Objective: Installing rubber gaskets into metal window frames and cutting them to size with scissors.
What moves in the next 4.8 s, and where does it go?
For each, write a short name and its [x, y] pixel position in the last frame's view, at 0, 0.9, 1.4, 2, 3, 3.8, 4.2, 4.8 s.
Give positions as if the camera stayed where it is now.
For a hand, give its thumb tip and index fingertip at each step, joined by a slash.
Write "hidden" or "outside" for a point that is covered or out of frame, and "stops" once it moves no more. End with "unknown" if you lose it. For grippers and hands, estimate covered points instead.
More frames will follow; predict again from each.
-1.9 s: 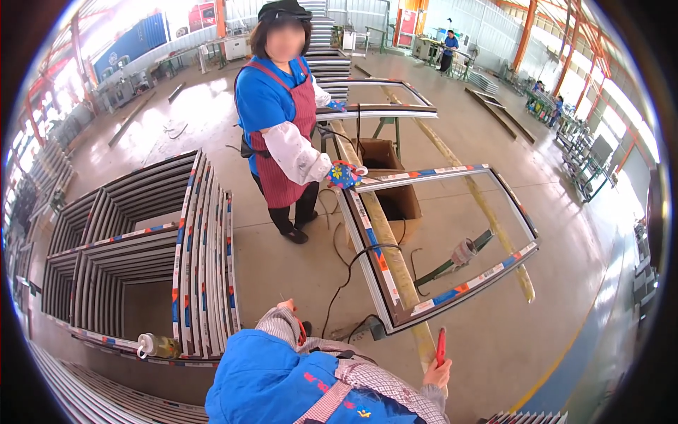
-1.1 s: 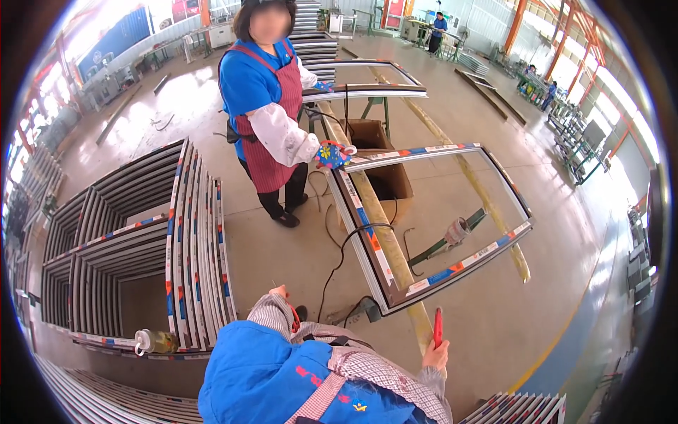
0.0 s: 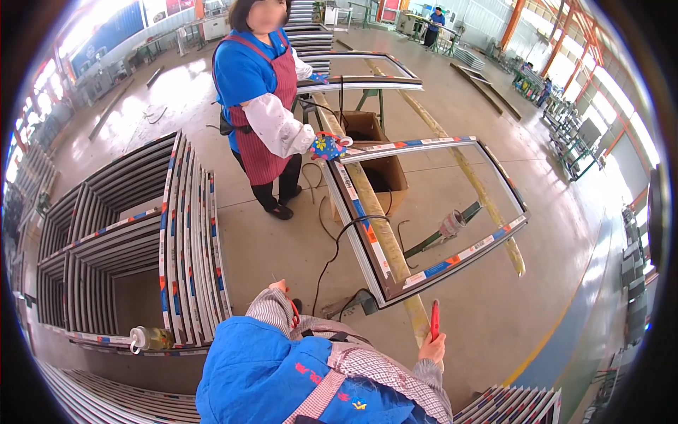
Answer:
left hand: [282, 280]/[285, 286] [278, 281]/[281, 286] [279, 283]/[282, 288] [279, 283]/[282, 286] [283, 291]/[281, 289] [297, 301]/[299, 300] [287, 283]/[283, 287] [283, 292]/[279, 290]

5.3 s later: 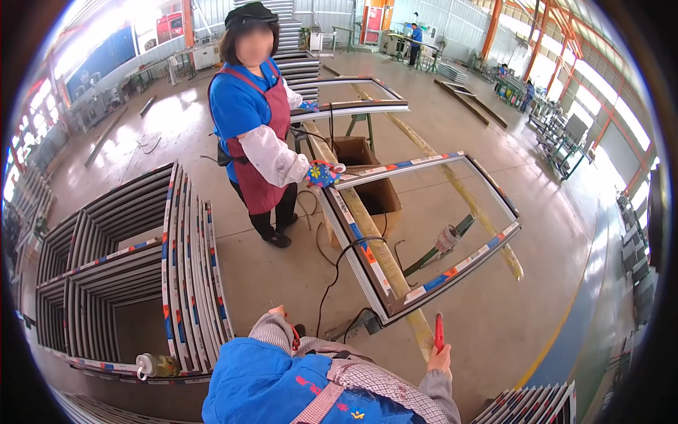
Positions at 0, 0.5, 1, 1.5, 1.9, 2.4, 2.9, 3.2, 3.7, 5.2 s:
red-handled scissors: [295, 335] [298, 329] [278, 323] [296, 330] [293, 332] [298, 329] [290, 328] [296, 330] [292, 329] [285, 333]
left hand: [287, 314]/[284, 314] [286, 302]/[286, 304] [284, 308]/[282, 306] [287, 302]/[285, 305] [284, 311]/[281, 312] [286, 299]/[287, 303] [280, 302]/[278, 305] [288, 317]/[283, 312] [280, 319]/[277, 314] [276, 309]/[277, 310]

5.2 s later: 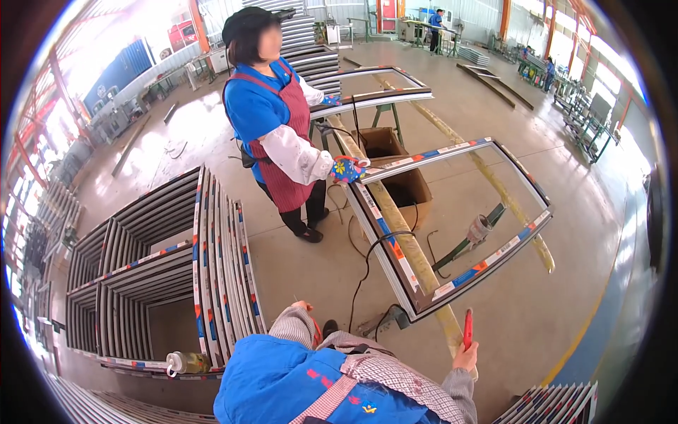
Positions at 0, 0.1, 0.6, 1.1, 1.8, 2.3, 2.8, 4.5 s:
red-handled scissors: [316, 329] [317, 327] [314, 327] [319, 327] [317, 328] [317, 326] [319, 328] [328, 313]
left hand: [306, 305]/[307, 306] [310, 307]/[311, 305] [304, 303]/[307, 301] [307, 310]/[311, 307] [306, 310]/[307, 304] [308, 309]/[310, 304] [309, 306]/[314, 303] [326, 297]/[327, 297]

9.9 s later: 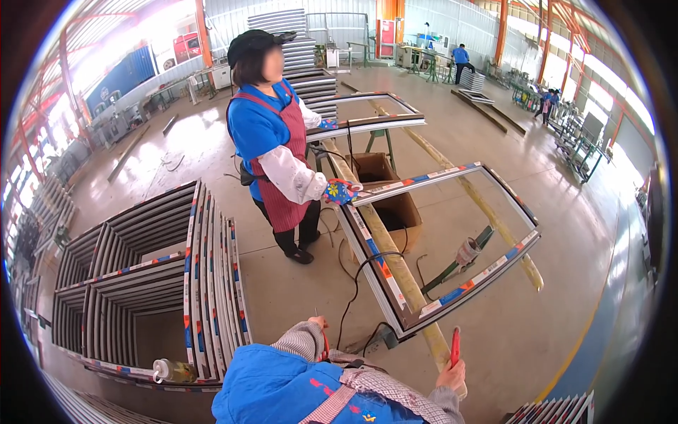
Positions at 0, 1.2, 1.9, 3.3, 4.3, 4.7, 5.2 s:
red spline roller tool: [456, 348] [455, 346] [455, 345] [406, 340] [369, 262] [357, 240] [339, 209]
red-handled scissors: [325, 341] [324, 342] [323, 341] [359, 313] [345, 262] [330, 227] [332, 231]
black rubber gasket strip: hidden hidden hidden [362, 273] [347, 226] [334, 196] [340, 209]
left hand: [322, 317]/[326, 320] [322, 321]/[325, 324] [319, 319]/[324, 321] [366, 278]/[366, 282] [353, 230]/[350, 233] [339, 197]/[337, 205] [338, 203]/[341, 209]
right hand: [451, 362]/[456, 363] [450, 361]/[456, 363] [450, 360]/[457, 360] [420, 354]/[414, 341] [381, 269]/[372, 261] [367, 244]/[361, 239] [349, 213]/[345, 209]

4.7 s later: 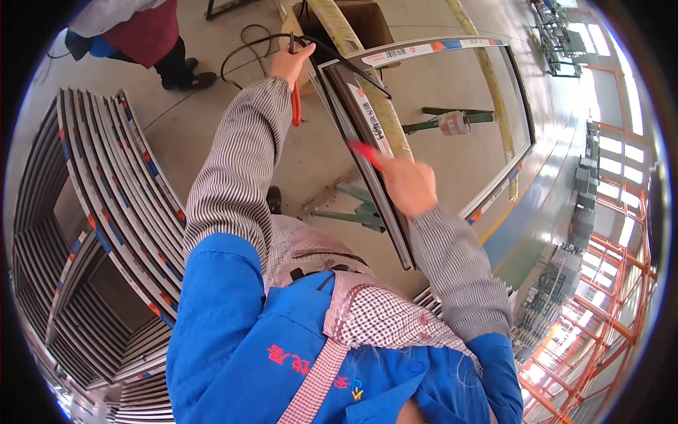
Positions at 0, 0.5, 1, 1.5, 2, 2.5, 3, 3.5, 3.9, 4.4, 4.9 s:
red spline roller tool: [369, 155] [326, 82] [344, 110] [419, 298] [384, 314] [366, 308] [318, 292] [307, 277] [312, 248] [373, 125] [374, 125]
red-handled scissors: [296, 98] [294, 96] [287, 111] [312, 178] [296, 160] [289, 154] [295, 59] [280, 110] [300, 55] outside [282, 79]
black rubber gasket strip: [297, 38] [299, 52] [298, 69] [303, 87] [334, 52] [299, 73] [331, 67] [319, 115] [327, 83] [329, 12] outside
metal window frame with colored tape: [436, 122] [436, 122] [436, 122] [436, 122] [436, 122] [436, 122] [444, 137] [437, 141] [428, 135] stops
left hand: [312, 46]/[306, 56] [304, 49]/[308, 57] [288, 60]/[295, 72] [337, 134]/[333, 143] [324, 123]/[320, 126] [323, 113]/[312, 120] [324, 60]/[319, 63] [327, 112]/[317, 116] [358, 58]/[353, 68] outside [351, 76]/[353, 92]
right hand: [389, 170]/[374, 152] [349, 97]/[338, 83] [366, 125]/[353, 109] [424, 313]/[423, 301] [375, 328]/[382, 320] [355, 317]/[361, 314] [298, 293]/[301, 294] [282, 277]/[288, 279] [288, 255]/[295, 256] [357, 151]/[369, 153] [264, 81]/[284, 84]

